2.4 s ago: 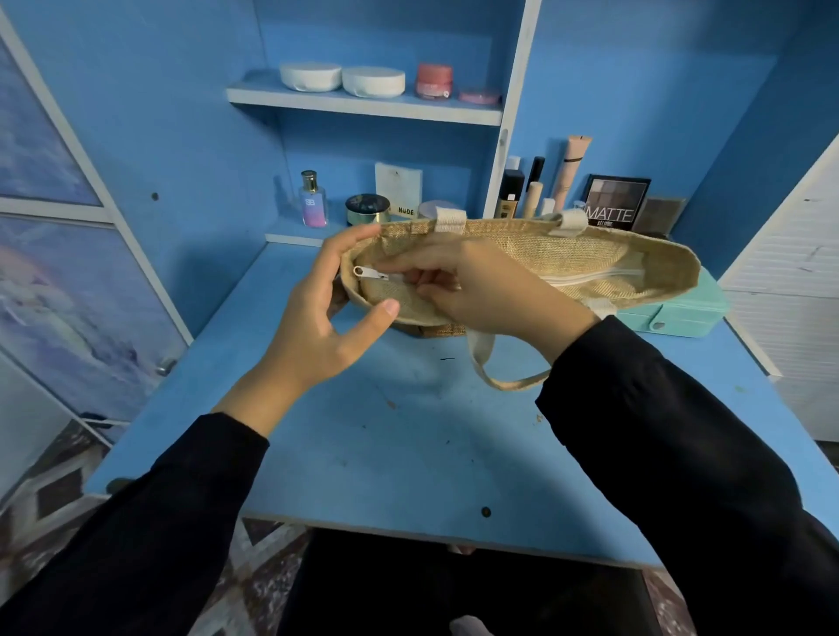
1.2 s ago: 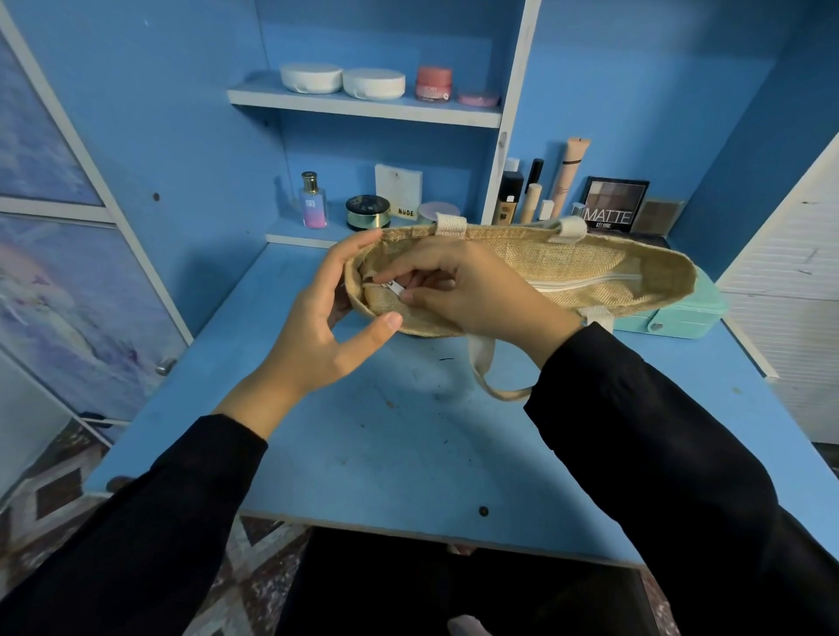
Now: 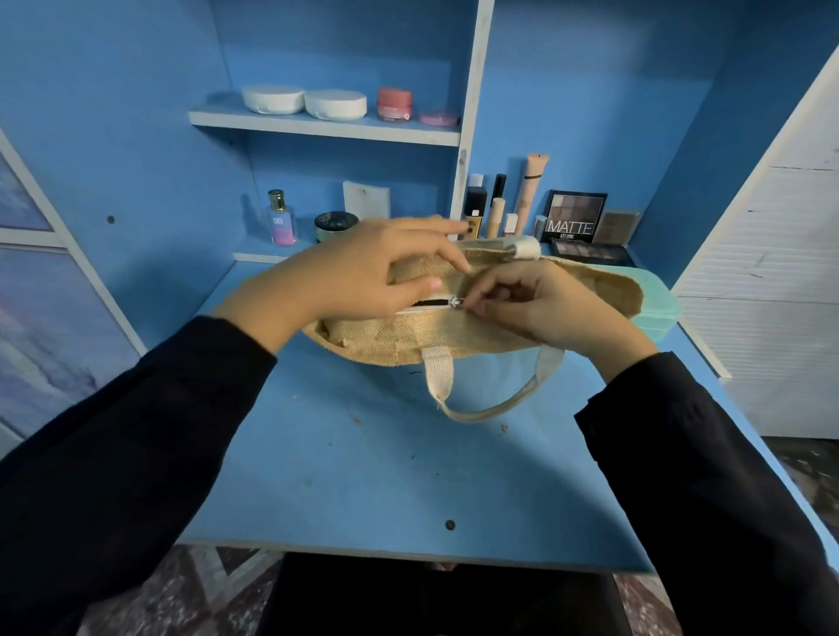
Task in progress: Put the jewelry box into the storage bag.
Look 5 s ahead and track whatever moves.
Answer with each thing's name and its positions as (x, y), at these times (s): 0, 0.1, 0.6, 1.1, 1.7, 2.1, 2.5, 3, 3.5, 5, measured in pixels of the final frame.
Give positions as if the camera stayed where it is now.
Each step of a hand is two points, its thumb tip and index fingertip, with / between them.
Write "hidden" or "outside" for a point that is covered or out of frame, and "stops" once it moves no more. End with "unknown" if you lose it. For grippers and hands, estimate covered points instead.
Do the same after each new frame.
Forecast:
tan burlap storage bag: (469, 315) (465, 317) (458, 322) (448, 321) (455, 326) (461, 314) (467, 309) (467, 308) (464, 301) (485, 313)
mint green jewelry box: (652, 304) (652, 304) (652, 304) (652, 304) (652, 304) (652, 304) (652, 304) (652, 304) (640, 315) (764, 303)
left hand: (438, 284)/(467, 270) (445, 279)/(481, 274) (452, 281)/(500, 271) (457, 293)/(515, 271) (450, 294)/(515, 269) (441, 244)/(516, 229) (447, 237)/(524, 217) (451, 259)/(515, 220) (452, 255)/(513, 214) (470, 261)/(531, 221)
right hand: (473, 308)/(463, 308) (474, 315)/(464, 310) (535, 313)/(528, 311) (570, 313)/(548, 313) (451, 360)/(462, 330) (460, 382)/(466, 343) (473, 388)/(473, 356) (636, 331)/(674, 291) (625, 340)/(655, 309) (733, 334)/(801, 308)

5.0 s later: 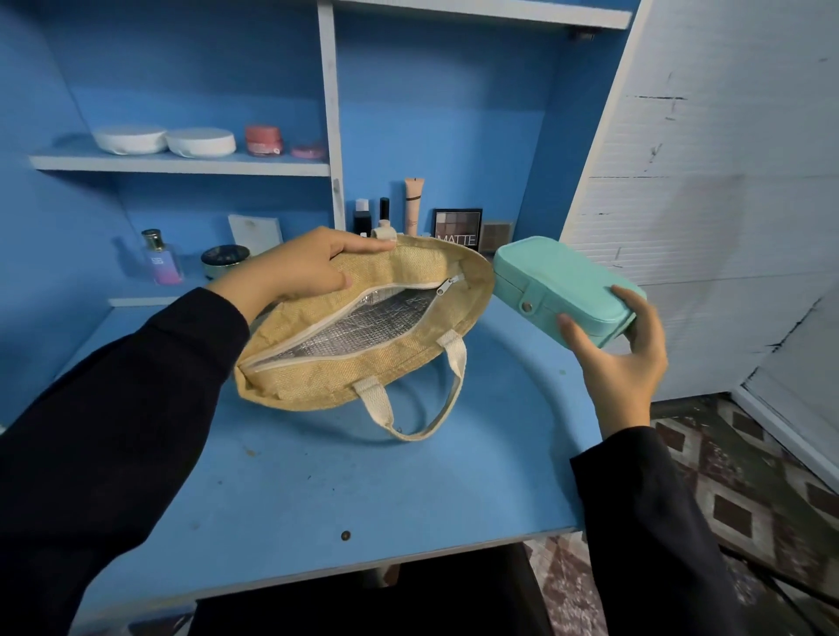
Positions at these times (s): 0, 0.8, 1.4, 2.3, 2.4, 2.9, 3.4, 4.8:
tan burlap storage bag: (367, 328) (380, 322) (381, 330) (382, 337) (384, 343) (384, 338) (374, 335) (374, 334)
mint green jewelry box: (564, 291) (532, 301) (440, 328) (360, 334) (367, 336) (365, 328) (353, 340) (353, 340)
left hand: (347, 282)/(396, 240) (367, 265)/(424, 224) (370, 245)/(428, 215) (378, 266)/(430, 235) (386, 273)/(440, 249) (379, 272)/(436, 246) (370, 274)/(425, 244) (455, 313)/(463, 299)
right hand: (567, 318)/(611, 291) (541, 338)/(577, 294) (434, 368)/(470, 318) (391, 345)/(400, 305) (404, 347)/(406, 310) (417, 338)/(421, 310) (476, 311)/(466, 280) (470, 333)/(465, 286)

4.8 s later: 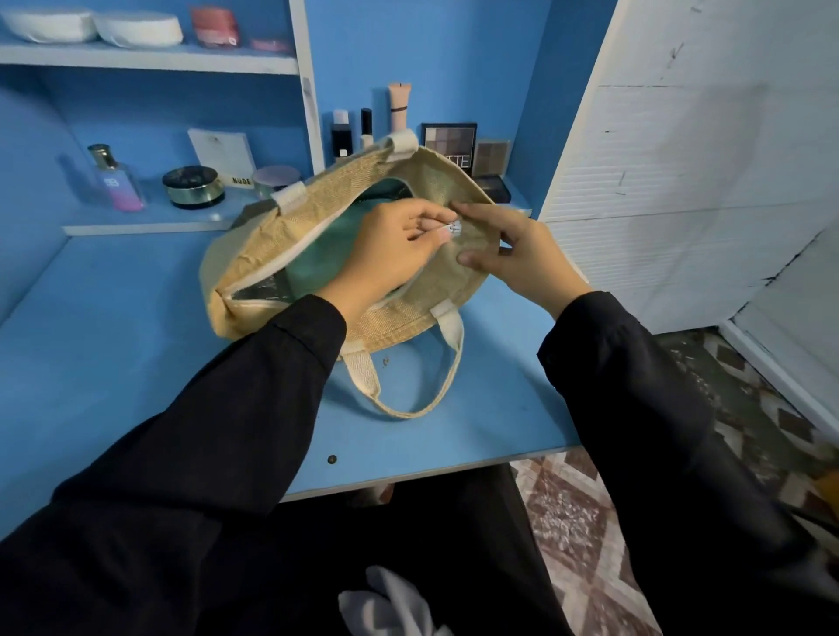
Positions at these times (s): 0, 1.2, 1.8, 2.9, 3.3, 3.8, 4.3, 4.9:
tan burlap storage bag: (357, 260) (347, 261) (322, 239) (280, 220) (285, 213) (291, 217) (301, 199) (302, 196)
left hand: (444, 235)/(453, 219) (442, 240)/(443, 229) (303, 233)/(294, 217) (90, 217)/(79, 205) (81, 213)/(77, 180) (68, 210)/(62, 156) (143, 110)/(96, 63) (257, 186)/(132, 92)
right hand: (461, 258)/(455, 205) (464, 240)/(464, 226) (460, 218)/(462, 209) (438, 193)/(444, 184) (436, 177)/(448, 152) (417, 253)/(436, 189) (397, 119)/(430, 78) (336, 183)/(412, 107)

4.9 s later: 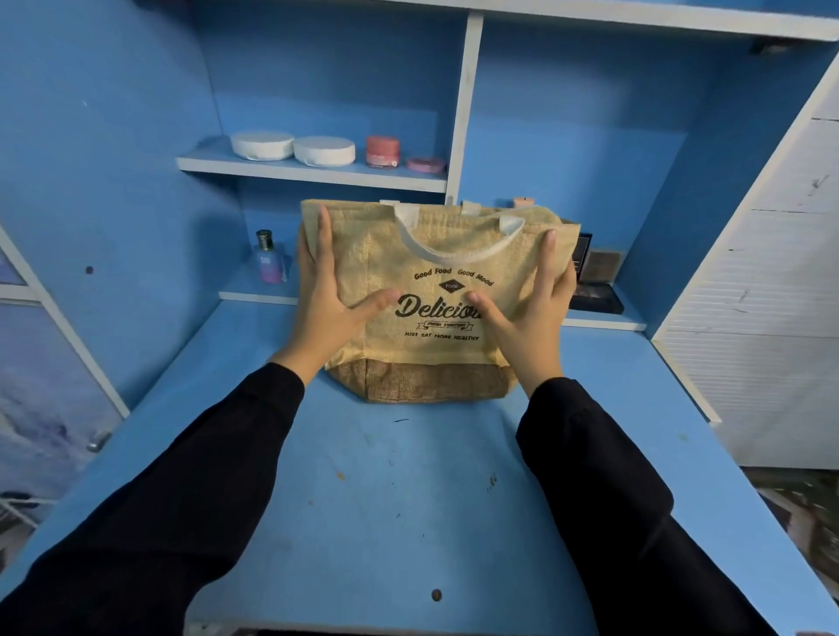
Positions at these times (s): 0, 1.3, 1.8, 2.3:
tan burlap storage bag: (435, 302) (555, 320) (590, 308) (591, 309)
left hand: (397, 288)/(317, 207) (513, 340)/(487, 269) (551, 325)/(531, 260) (551, 327)/(530, 259)
right hand: (467, 292)/(552, 233) (587, 348)/(641, 292) (620, 333)/(672, 280) (624, 333)/(676, 280)

